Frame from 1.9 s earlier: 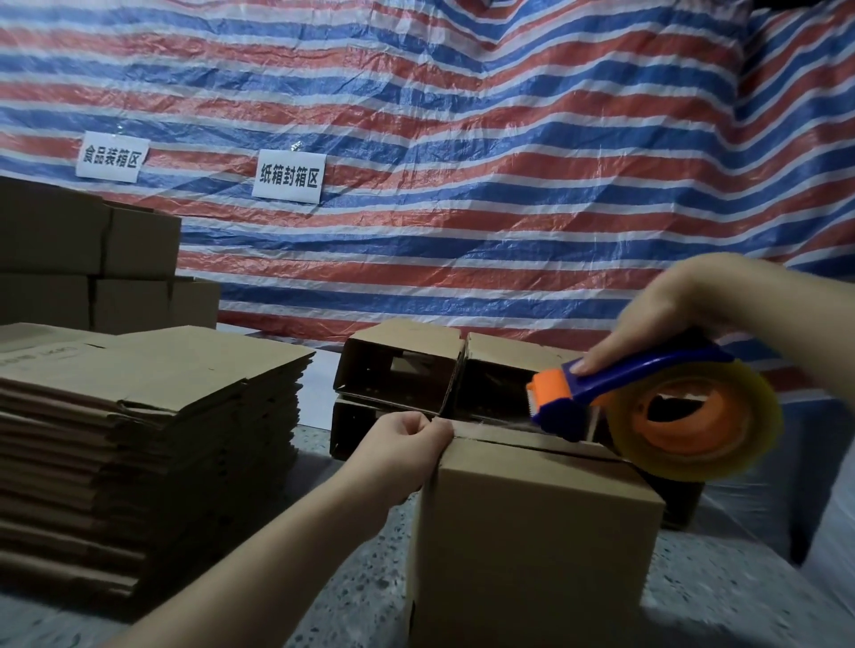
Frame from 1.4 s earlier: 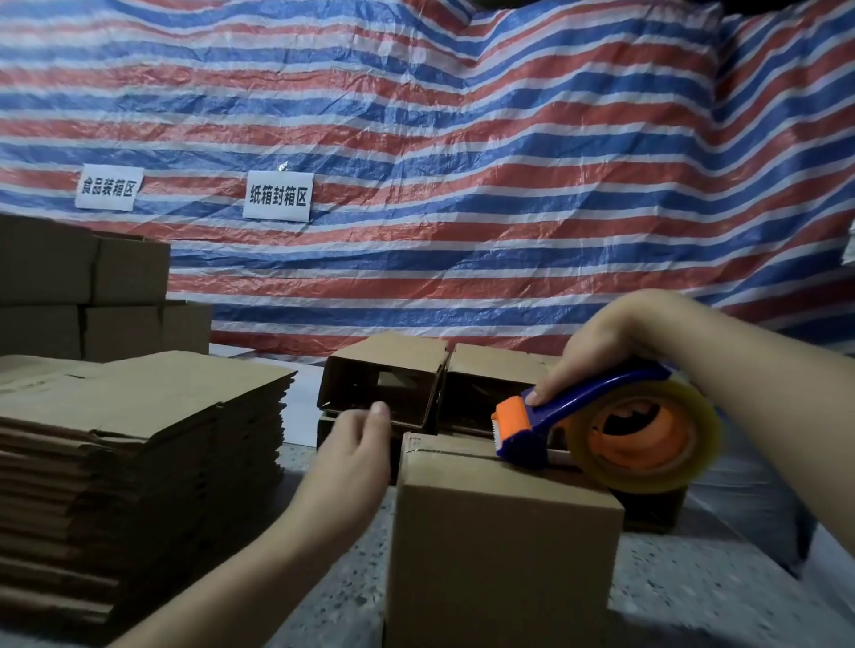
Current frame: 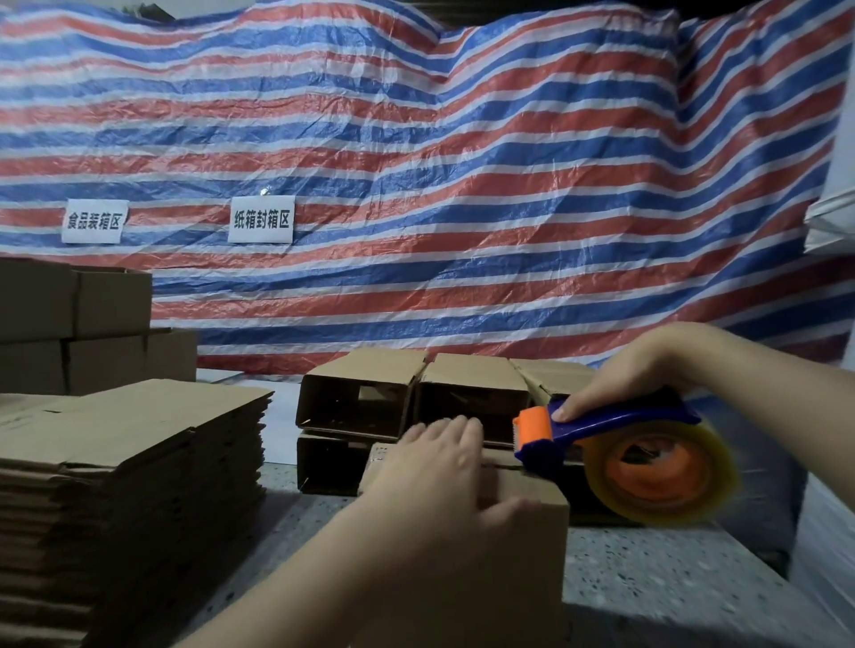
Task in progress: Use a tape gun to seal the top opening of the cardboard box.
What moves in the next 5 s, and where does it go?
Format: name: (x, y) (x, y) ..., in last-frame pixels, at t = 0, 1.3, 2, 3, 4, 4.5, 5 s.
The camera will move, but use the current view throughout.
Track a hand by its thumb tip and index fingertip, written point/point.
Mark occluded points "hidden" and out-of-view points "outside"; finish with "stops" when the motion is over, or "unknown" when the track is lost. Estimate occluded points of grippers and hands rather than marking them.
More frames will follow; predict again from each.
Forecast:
blue and orange tape gun: (631, 454) (683, 514) (631, 615) (664, 600) stops
small brown cardboard box: (474, 554) (458, 546) (457, 555) (447, 558) (323, 534) (279, 531) (289, 499)
left hand: (534, 502)/(478, 429) (583, 541)/(548, 472) (581, 540)/(558, 450) (571, 446)/(548, 412) (273, 476)/(286, 502) (240, 488)/(250, 491) (254, 467)/(262, 478)
right hand: (554, 422)/(601, 430) (596, 499)/(662, 490) (602, 514)/(629, 533) (561, 464)/(517, 486) (446, 474)/(429, 512) (388, 497)/(394, 508) (388, 469)/(401, 483)

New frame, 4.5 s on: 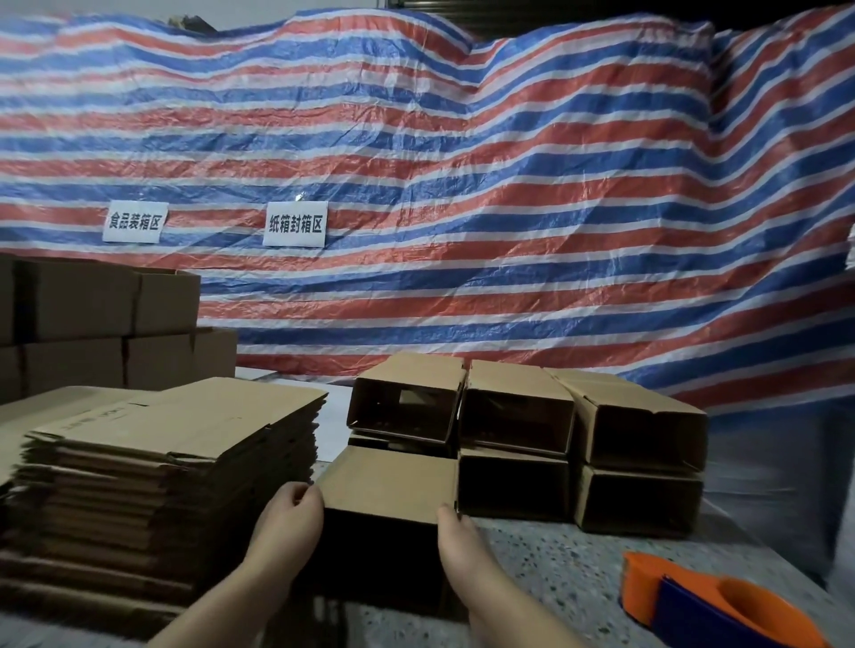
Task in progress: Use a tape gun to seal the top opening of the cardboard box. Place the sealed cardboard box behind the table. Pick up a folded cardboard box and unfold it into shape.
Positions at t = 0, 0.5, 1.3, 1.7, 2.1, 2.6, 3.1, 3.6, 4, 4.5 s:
small brown cardboard box: (383, 524) (387, 497) (367, 555) stops
small brown cardboard box: (190, 414) (190, 414) (190, 414) (194, 412) (321, 351) (500, 474) (505, 568) (502, 570) (508, 579) (497, 607)
left hand: (312, 484)/(319, 487) (320, 464)/(325, 476) (272, 446)/(244, 421) (235, 439)/(248, 423) (281, 236)/(297, 229) (452, 353)/(458, 346) (428, 438)/(428, 463) (440, 460)/(442, 479) (441, 453)/(440, 469) (405, 460)/(463, 502)
right hand: (446, 498)/(446, 510) (443, 472)/(450, 486) (484, 428)/(488, 428) (477, 439)/(476, 451) (508, 325)/(503, 356) (686, 354)/(660, 389) (704, 475)/(668, 518) (699, 477)/(673, 499) (702, 472)/(663, 504) (709, 473)/(621, 506)

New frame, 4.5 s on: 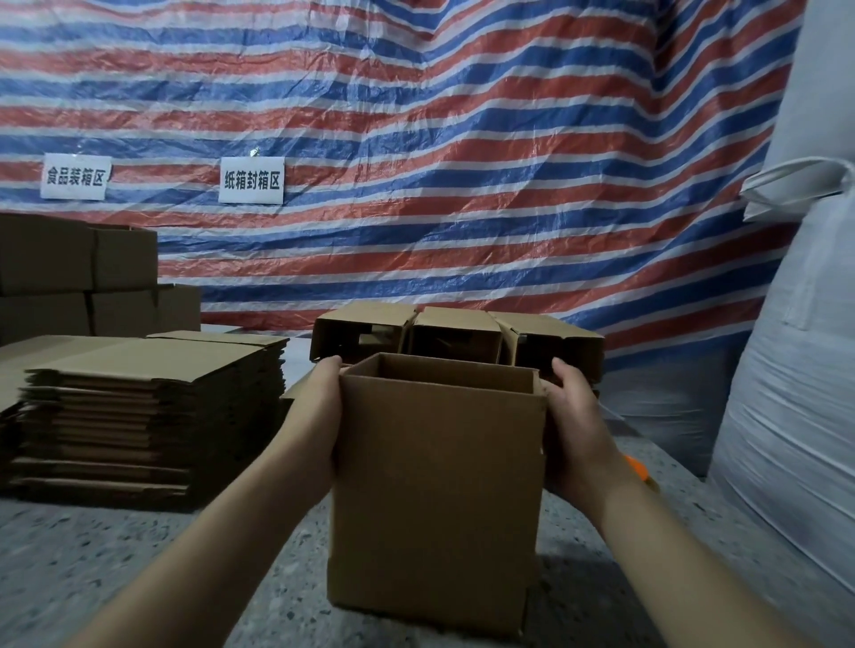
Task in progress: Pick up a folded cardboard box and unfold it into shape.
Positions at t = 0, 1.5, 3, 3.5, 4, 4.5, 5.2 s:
small brown cardboard box: (438, 492) (460, 501) (458, 501) (458, 505) (456, 504) (455, 515) (461, 513)
left hand: (345, 355)/(387, 381) (380, 394)/(408, 421) (343, 371)/(406, 403) (400, 416)/(396, 428) (393, 421)/(372, 354) (385, 419)/(393, 401) (547, 456)/(513, 411)
right hand: (552, 354)/(494, 379) (550, 411)/(518, 453) (522, 420)/(531, 457) (521, 409)/(505, 429) (522, 414)/(502, 383) (524, 415)/(510, 422) (543, 378)/(517, 400)

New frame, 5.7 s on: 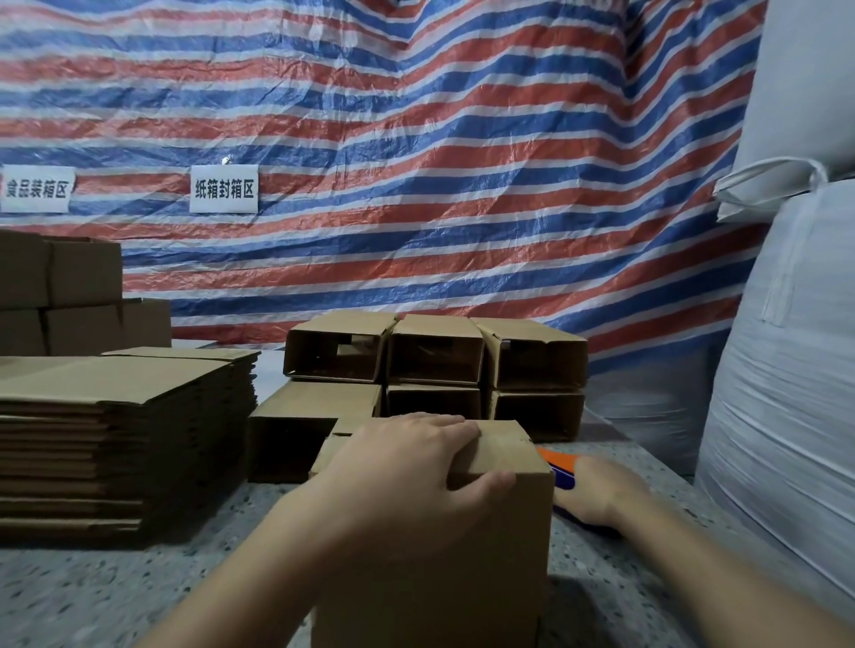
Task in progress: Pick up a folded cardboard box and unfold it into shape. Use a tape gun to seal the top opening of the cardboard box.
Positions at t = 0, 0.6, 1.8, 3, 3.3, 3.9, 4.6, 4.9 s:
blue and orange tape gun: (564, 474) (537, 314) (461, 364) (496, 362) (492, 368) (465, 375) stops
small brown cardboard box: (434, 541) (433, 536) (430, 516) stops
left hand: (521, 472)/(493, 426) (482, 423)/(483, 418) (365, 351)/(380, 365) (324, 359)/(328, 361) (307, 357)/(314, 383) (300, 430)/(303, 474) (330, 440)/(343, 493) (329, 440)/(352, 509)
right hand: (538, 487)/(566, 490) (548, 241)/(522, 287) (422, 305)/(449, 346) (449, 319)/(477, 342) (438, 335)/(471, 353) (405, 358)/(447, 367) (403, 359)/(440, 368) (403, 359)/(437, 365)

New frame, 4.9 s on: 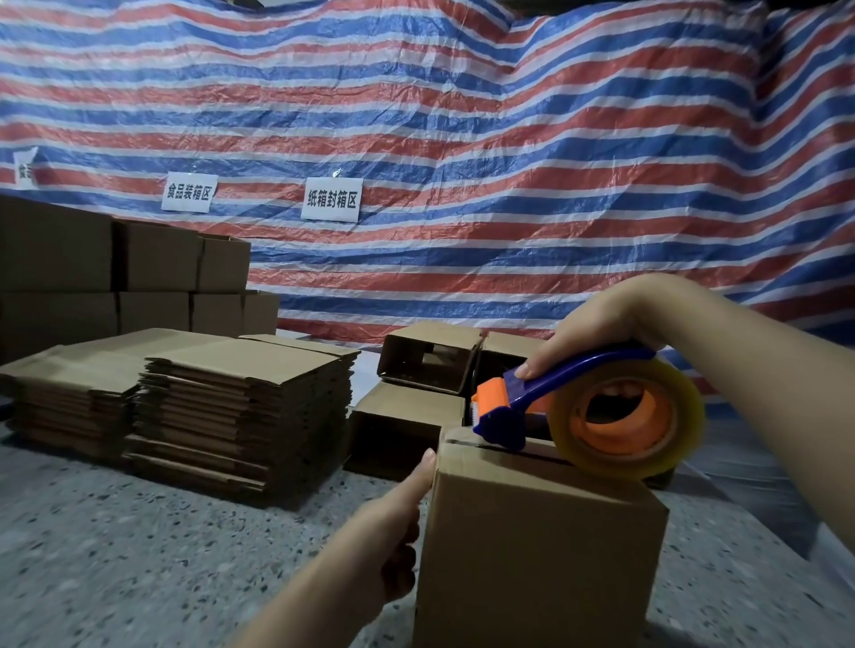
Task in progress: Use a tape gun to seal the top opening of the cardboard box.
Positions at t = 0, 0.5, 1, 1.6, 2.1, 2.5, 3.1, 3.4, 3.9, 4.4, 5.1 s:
blue and orange tape gun: (597, 408) (600, 410) (686, 411) (710, 442) (779, 455) (787, 458) outside outside (784, 542) (740, 593) outside
small brown cardboard box: (538, 541) (541, 537) (544, 541) (561, 554) (560, 548) (546, 547) (544, 547) (543, 549) (542, 545) (540, 550) (534, 551)
left hand: (442, 444)/(447, 512) (473, 415)/(451, 443) (472, 422)/(457, 445) (594, 490)/(552, 450) (584, 505)/(547, 461) (673, 536)/(605, 436) (658, 536)/(615, 448) (660, 537)/(625, 460) stops
right hand: (523, 380)/(546, 389) (523, 381)/(550, 399) (600, 388)/(629, 400) (607, 412)/(635, 418) (681, 427)/(712, 438) (673, 428)/(699, 437) (775, 428)/(805, 457) (767, 456)/(803, 478) (690, 524)/(739, 518) (663, 499)/(705, 554) (635, 472)/(597, 495)

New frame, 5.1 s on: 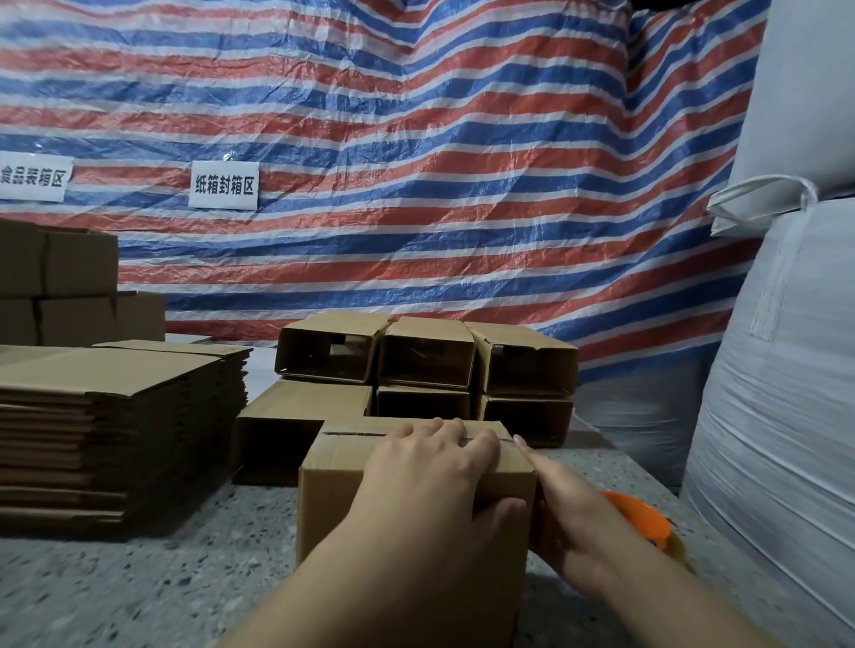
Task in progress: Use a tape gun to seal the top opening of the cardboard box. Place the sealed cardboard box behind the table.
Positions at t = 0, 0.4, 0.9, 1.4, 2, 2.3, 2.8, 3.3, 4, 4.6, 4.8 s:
small brown cardboard box: (414, 532) (415, 528) (411, 529) (420, 521) (351, 371) (316, 347) (306, 370) (292, 361) stops
left hand: (523, 491)/(499, 425) (526, 493)/(501, 424) (536, 476)/(496, 385) (328, 486)/(309, 473) (264, 348)/(273, 350) (246, 309)/(256, 322) (240, 336)/(251, 354) (251, 324)/(272, 311) (233, 343)/(240, 366) (168, 394)/(148, 394) (170, 397)/(146, 395)
right hand: (512, 437)/(481, 464) (516, 453)/(498, 485) (537, 450)/(493, 472) (483, 568)/(495, 493) (435, 357)/(405, 369) (388, 319)/(375, 340) (368, 341)/(369, 361) (386, 322)/(378, 350) (364, 349)/(357, 378) (346, 365)/(338, 388) (343, 367)/(335, 392)

